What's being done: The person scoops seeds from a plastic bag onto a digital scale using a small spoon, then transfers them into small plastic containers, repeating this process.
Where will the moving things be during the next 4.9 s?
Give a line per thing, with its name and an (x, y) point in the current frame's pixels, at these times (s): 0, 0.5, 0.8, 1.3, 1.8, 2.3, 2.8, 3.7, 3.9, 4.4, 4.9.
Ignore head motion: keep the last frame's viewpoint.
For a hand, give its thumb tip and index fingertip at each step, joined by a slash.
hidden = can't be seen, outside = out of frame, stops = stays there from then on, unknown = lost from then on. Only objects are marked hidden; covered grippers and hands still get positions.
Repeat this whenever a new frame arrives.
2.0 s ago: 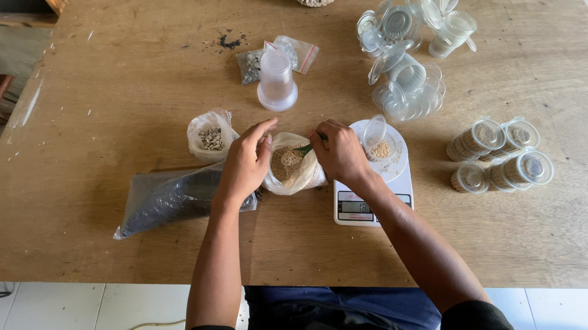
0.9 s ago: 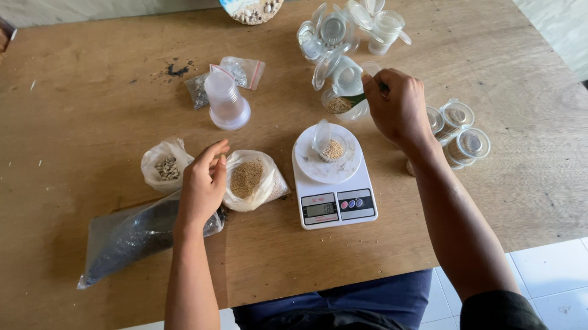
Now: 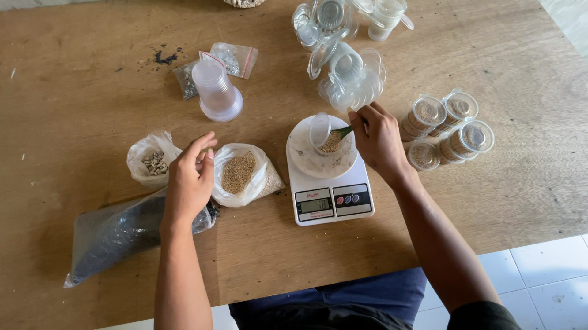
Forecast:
small green plastic spoon: (346, 130) (342, 132) (343, 128) (339, 123) (352, 118) (363, 116) (364, 116) (234, 157) (241, 156) (250, 163) (250, 162)
left hand: (209, 152)/(214, 133) (209, 152)/(215, 135) (209, 153)/(215, 134) (209, 153)/(214, 134) (208, 153)/(213, 134) (207, 153)/(214, 134) (208, 153)/(214, 134) (215, 163)/(213, 133) (214, 162)/(213, 133) stops
right hand: (352, 114)/(357, 125) (345, 116)/(353, 126) (345, 112)/(355, 121) (339, 112)/(353, 118) (365, 107)/(369, 114) (380, 104)/(379, 115) (382, 102)/(380, 115) (236, 152)/(247, 154) (242, 149)/(252, 154) (246, 153)/(257, 155) (250, 148)/(260, 154)

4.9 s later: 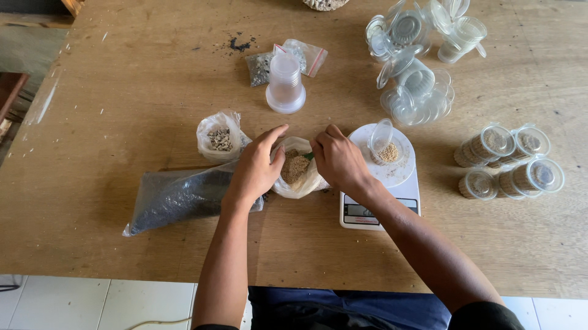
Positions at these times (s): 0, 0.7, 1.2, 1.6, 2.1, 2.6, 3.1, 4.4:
small green plastic spoon: (309, 156) (311, 152) (313, 149) (315, 144) (365, 102) (435, 98) (439, 122) (408, 137)
right hand: (313, 142)/(318, 150) (315, 141)/(321, 148) (319, 137)/(325, 145) (322, 132)/(327, 140) (376, 84)/(382, 97) (457, 84)/(455, 101) (456, 110)/(453, 123) (415, 126)/(423, 134)

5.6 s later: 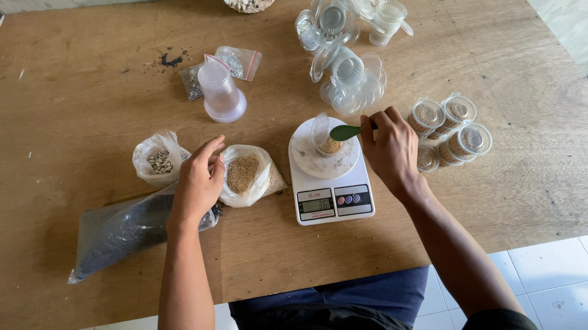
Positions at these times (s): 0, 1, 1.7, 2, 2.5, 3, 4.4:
small green plastic spoon: (353, 131) (345, 131) (352, 127) (358, 124) (331, 106) (248, 165) (249, 172)
right hand: (365, 118)/(370, 130) (349, 119)/(361, 129) (362, 116)/(369, 124) (372, 113)/(372, 126) (344, 94)/(340, 107) (252, 157)/(261, 157) (250, 160)/(261, 166)

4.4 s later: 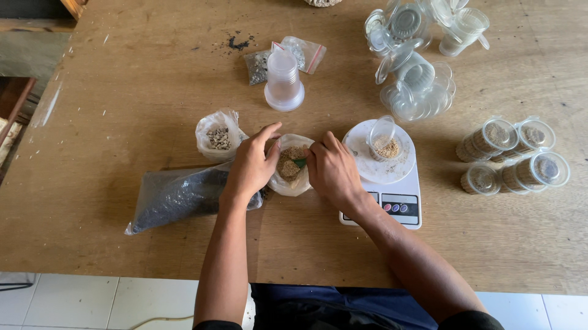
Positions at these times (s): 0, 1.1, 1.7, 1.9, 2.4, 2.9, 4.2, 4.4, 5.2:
small green plastic spoon: (301, 162) (318, 142) (423, 84) (441, 94) (415, 133) (408, 140) (410, 127) (417, 128) (405, 138)
right hand: (305, 150)/(313, 158) (327, 132)/(333, 141) (446, 68)/(444, 90) (465, 82)/(462, 99) (432, 125)/(430, 135) (417, 128)/(420, 137) (423, 123)/(429, 128) (435, 122)/(437, 126) (415, 133)/(419, 137)

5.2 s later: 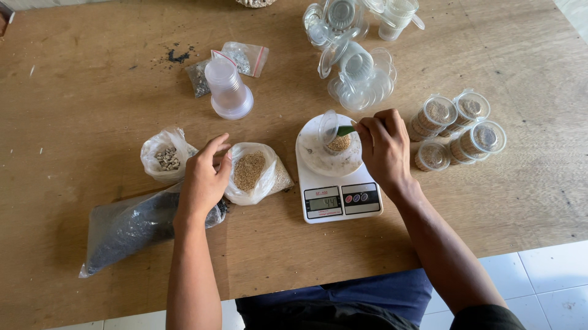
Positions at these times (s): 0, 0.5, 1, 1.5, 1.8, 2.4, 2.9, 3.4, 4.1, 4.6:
small green plastic spoon: (350, 129) (357, 131) (358, 132) (353, 130) (358, 127) (367, 99) (249, 160) (244, 167) (254, 170) (257, 163)
right hand: (359, 123)/(363, 126) (365, 125)/(373, 129) (366, 125)/(374, 130) (362, 123)/(369, 127) (369, 119)/(376, 124) (383, 89)/(376, 100) (255, 151)/(263, 154) (245, 161)/(255, 160) (254, 160)/(263, 160) (255, 154)/(268, 154)

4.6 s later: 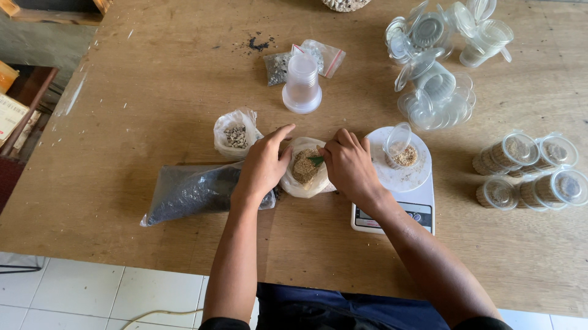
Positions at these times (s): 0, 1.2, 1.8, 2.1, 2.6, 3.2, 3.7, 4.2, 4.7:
small green plastic spoon: (318, 159) (319, 158) (356, 125) (421, 99) (463, 123) (427, 150) (425, 149) (427, 145) (428, 141)
right hand: (319, 150)/(330, 154) (321, 150)/(329, 154) (367, 115)/(369, 122) (442, 89)/(436, 104) (481, 113)/(476, 129) (439, 142)/(441, 150) (434, 141)/(439, 149) (435, 138)/(443, 146) (438, 135)/(447, 142)

